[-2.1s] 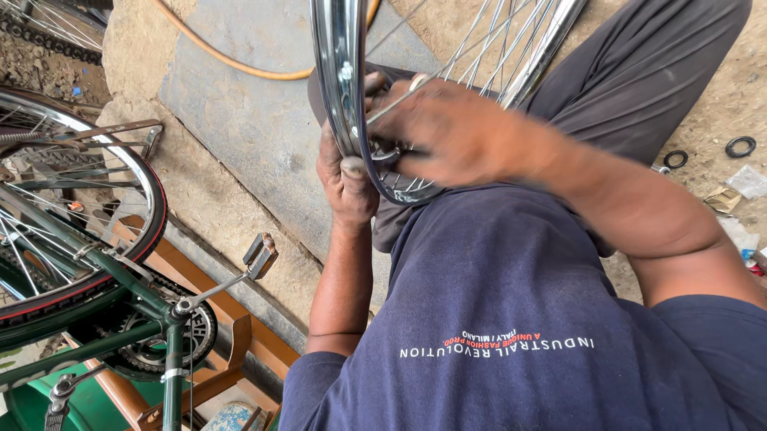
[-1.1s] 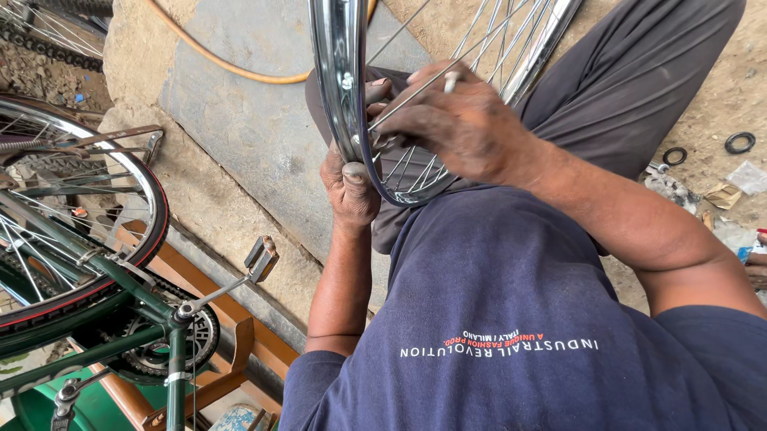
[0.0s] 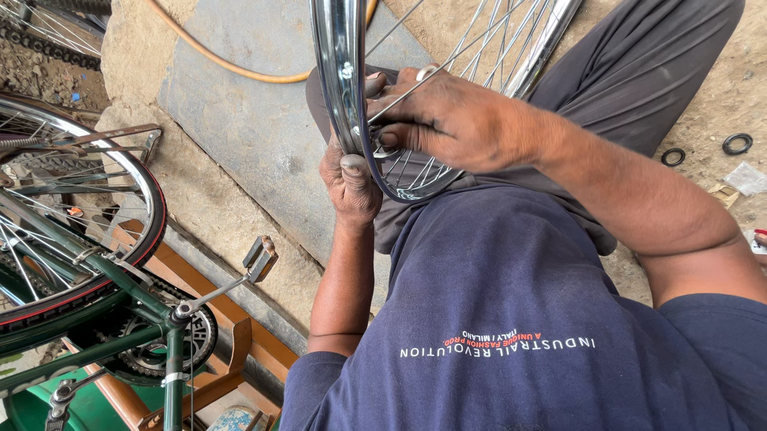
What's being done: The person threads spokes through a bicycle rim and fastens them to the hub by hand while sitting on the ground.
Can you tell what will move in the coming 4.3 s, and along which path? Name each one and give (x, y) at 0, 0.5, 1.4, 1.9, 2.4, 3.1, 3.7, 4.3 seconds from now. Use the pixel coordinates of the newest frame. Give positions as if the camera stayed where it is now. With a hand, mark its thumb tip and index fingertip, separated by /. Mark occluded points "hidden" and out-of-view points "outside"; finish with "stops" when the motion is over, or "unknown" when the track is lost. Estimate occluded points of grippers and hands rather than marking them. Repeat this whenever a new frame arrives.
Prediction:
round metal spoke wrench: (383, 141) (386, 126) (413, 116) (428, 110) (390, 135) (397, 135) (389, 134) (377, 137)
left hand: (355, 167)/(379, 109) (356, 164)/(381, 102) (350, 158)/(371, 96) (346, 125)/(339, 62) (352, 158)/(346, 105) (360, 160)/(353, 96) (354, 154)/(359, 95) (340, 158)/(350, 109)
right hand: (389, 149)/(368, 132) (407, 119)/(388, 110) (388, 137)/(368, 113) (424, 123)/(435, 115) (395, 130)/(377, 110) (405, 171)/(401, 145) (404, 160)/(397, 133) (383, 169)/(379, 127)

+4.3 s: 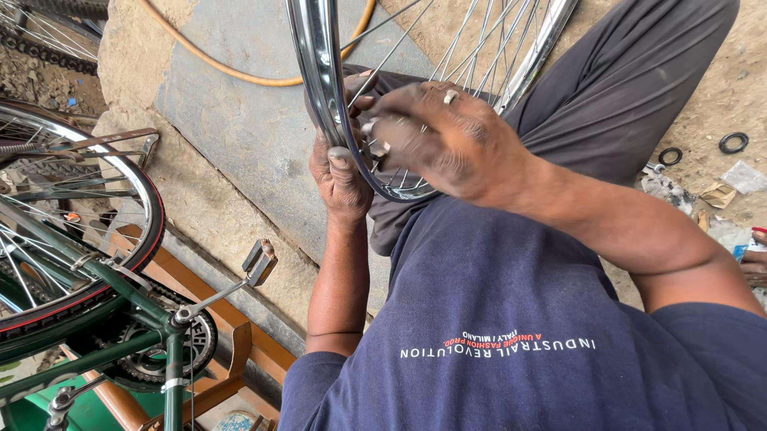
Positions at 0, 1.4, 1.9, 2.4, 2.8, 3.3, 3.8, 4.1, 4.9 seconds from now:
round metal spoke wrench: (376, 139) (385, 147) (380, 146) (378, 143) (380, 146) (375, 113) (371, 135) (379, 133) (382, 135)
left hand: (339, 160)/(349, 111) (344, 130)/(334, 56) (329, 136)/(333, 72) (330, 131)/(338, 65) (334, 126)/(336, 65) (343, 152)/(356, 85) (338, 152)/(360, 98) (345, 154)/(355, 86) (352, 158)/(358, 90)
right hand: (382, 171)/(378, 130) (395, 135)/(378, 110) (389, 169)/(369, 126) (393, 140)/(371, 120) (379, 158)/(391, 147) (392, 117)/(375, 114) (370, 142)/(372, 114) (383, 153)/(369, 107) (379, 114)/(367, 99)

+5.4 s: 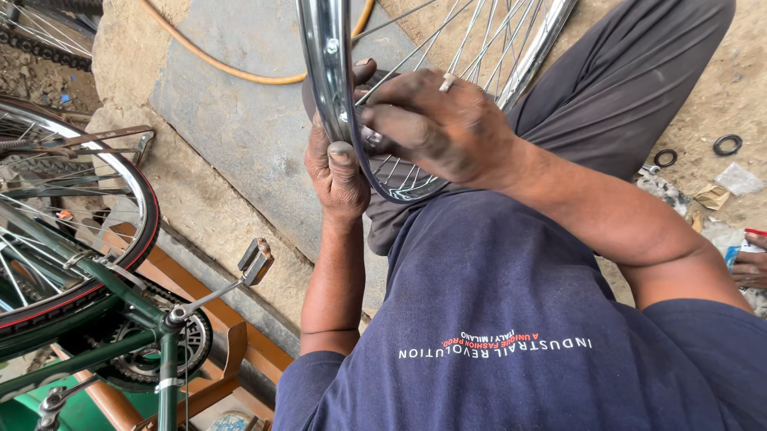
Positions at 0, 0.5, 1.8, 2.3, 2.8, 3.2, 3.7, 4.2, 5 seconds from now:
round metal spoke wrench: (373, 136) (364, 135) (398, 139) (374, 140) (385, 148) (378, 139) (375, 138) (377, 133) (383, 140)
left hand: (343, 157)/(358, 91) (332, 152)/(340, 82) (352, 111)/(330, 31) (349, 159)/(349, 90) (356, 157)/(353, 85) (347, 154)/(359, 90) (343, 153)/(357, 90) (346, 150)/(362, 91) (342, 111)/(323, 42)
right hand: (370, 136)/(375, 117) (372, 152)/(352, 106) (383, 147)/(403, 131) (376, 127)/(361, 110) (372, 132)/(361, 101) (385, 156)/(385, 137) (389, 151)/(381, 141) (394, 172)/(388, 144) (366, 124)/(362, 96)

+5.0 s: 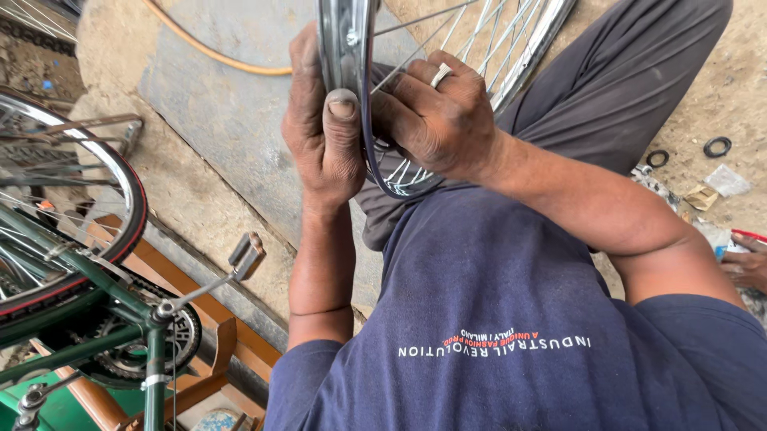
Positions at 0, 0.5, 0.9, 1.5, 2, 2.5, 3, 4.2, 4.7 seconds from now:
chrome spoked bicycle wheel: (429, 50) (420, 46) (443, 33) (464, 12) (461, 8) outside outside (417, 21) (412, 23)
round metal spoke wrench: (381, 134) (396, 95) (407, 111) (434, 142) (434, 135) hidden hidden (386, 118) (373, 119)
left hand: (341, 104)/(321, 32) (338, 138)/(325, 68) (365, 146)/(372, 77) (377, 150)/(382, 73) (380, 132)/(372, 60) (374, 123)/(354, 37) (373, 131)/(359, 56) (324, 63)/outside (300, 59)/outside
right hand: (364, 117)/(360, 88) (387, 130)/(403, 101) (402, 113)/(386, 93) (411, 148)/(404, 127) (424, 138)/(417, 78) (392, 117)/(398, 111) (399, 114)/(381, 98) (385, 122)/(364, 107) (390, 99)/(359, 90)

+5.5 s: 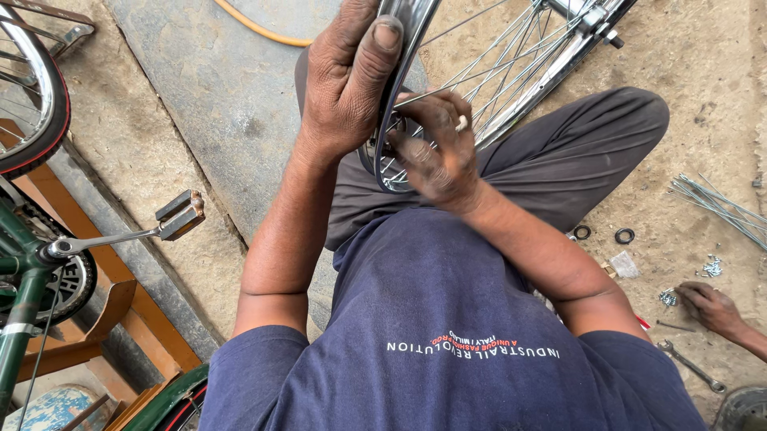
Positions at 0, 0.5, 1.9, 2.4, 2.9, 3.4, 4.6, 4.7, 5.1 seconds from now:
chrome spoked bicycle wheel: (491, 54) (498, 55) (490, 61) (495, 68) (487, 67) (489, 67) (492, 65) (492, 64) (506, 67)
round metal spoke wrench: (399, 128) (404, 137) (413, 129) (412, 136) (410, 136) (411, 135) (428, 112) (430, 104) (433, 106)
left hand: (388, 33)/outside (403, 39)/outside (397, 99)/(413, 38) (401, 93)/(416, 33) (393, 94)/(406, 35) (396, 93)/(409, 38) (396, 110)/(411, 52) (395, 107)/(411, 51) (408, 116)/(424, 60)
right hand: (390, 140)/(385, 130) (397, 146)/(404, 126) (419, 126)/(408, 111) (404, 138)/(417, 115) (400, 133)/(421, 118) (404, 147)/(420, 117) (416, 120)/(427, 94) (413, 148)/(425, 115) (412, 96)/(418, 65)

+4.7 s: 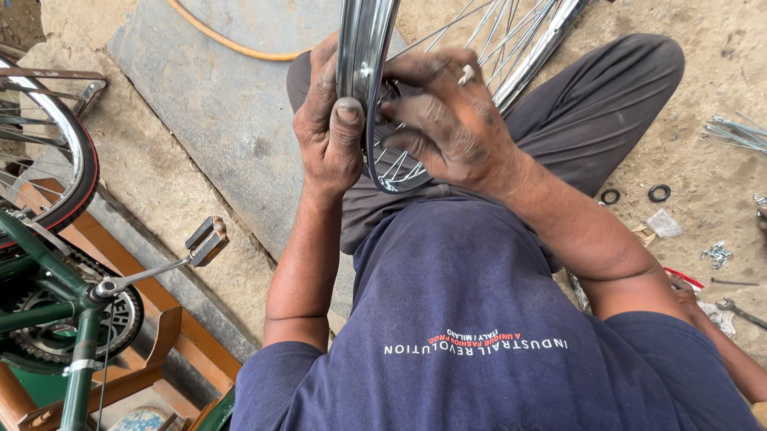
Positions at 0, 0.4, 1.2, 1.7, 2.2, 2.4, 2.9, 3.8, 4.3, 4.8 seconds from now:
round metal spoke wrench: (388, 103) (391, 104) (397, 106) (397, 113) (396, 118) (399, 126) (400, 125) (396, 127) (396, 124) (421, 113)
left hand: (351, 114)/(359, 52) (367, 121)/(374, 59) (361, 74)/outside (359, 122)/(364, 57) (365, 125)/(370, 60) (365, 128)/(372, 64) (366, 128)/(372, 62) (362, 92)/(366, 32) (366, 88)/(370, 32) (366, 95)/(371, 37)
right hand: (383, 150)/(385, 115) (375, 96)/(370, 65) (396, 106)/(394, 99) (403, 102)/(394, 91) (392, 119)/(402, 103) (392, 116)/(385, 82) (393, 109)/(380, 78) (387, 107)/(383, 79) (387, 109)/(381, 79) (394, 126)/(414, 98)

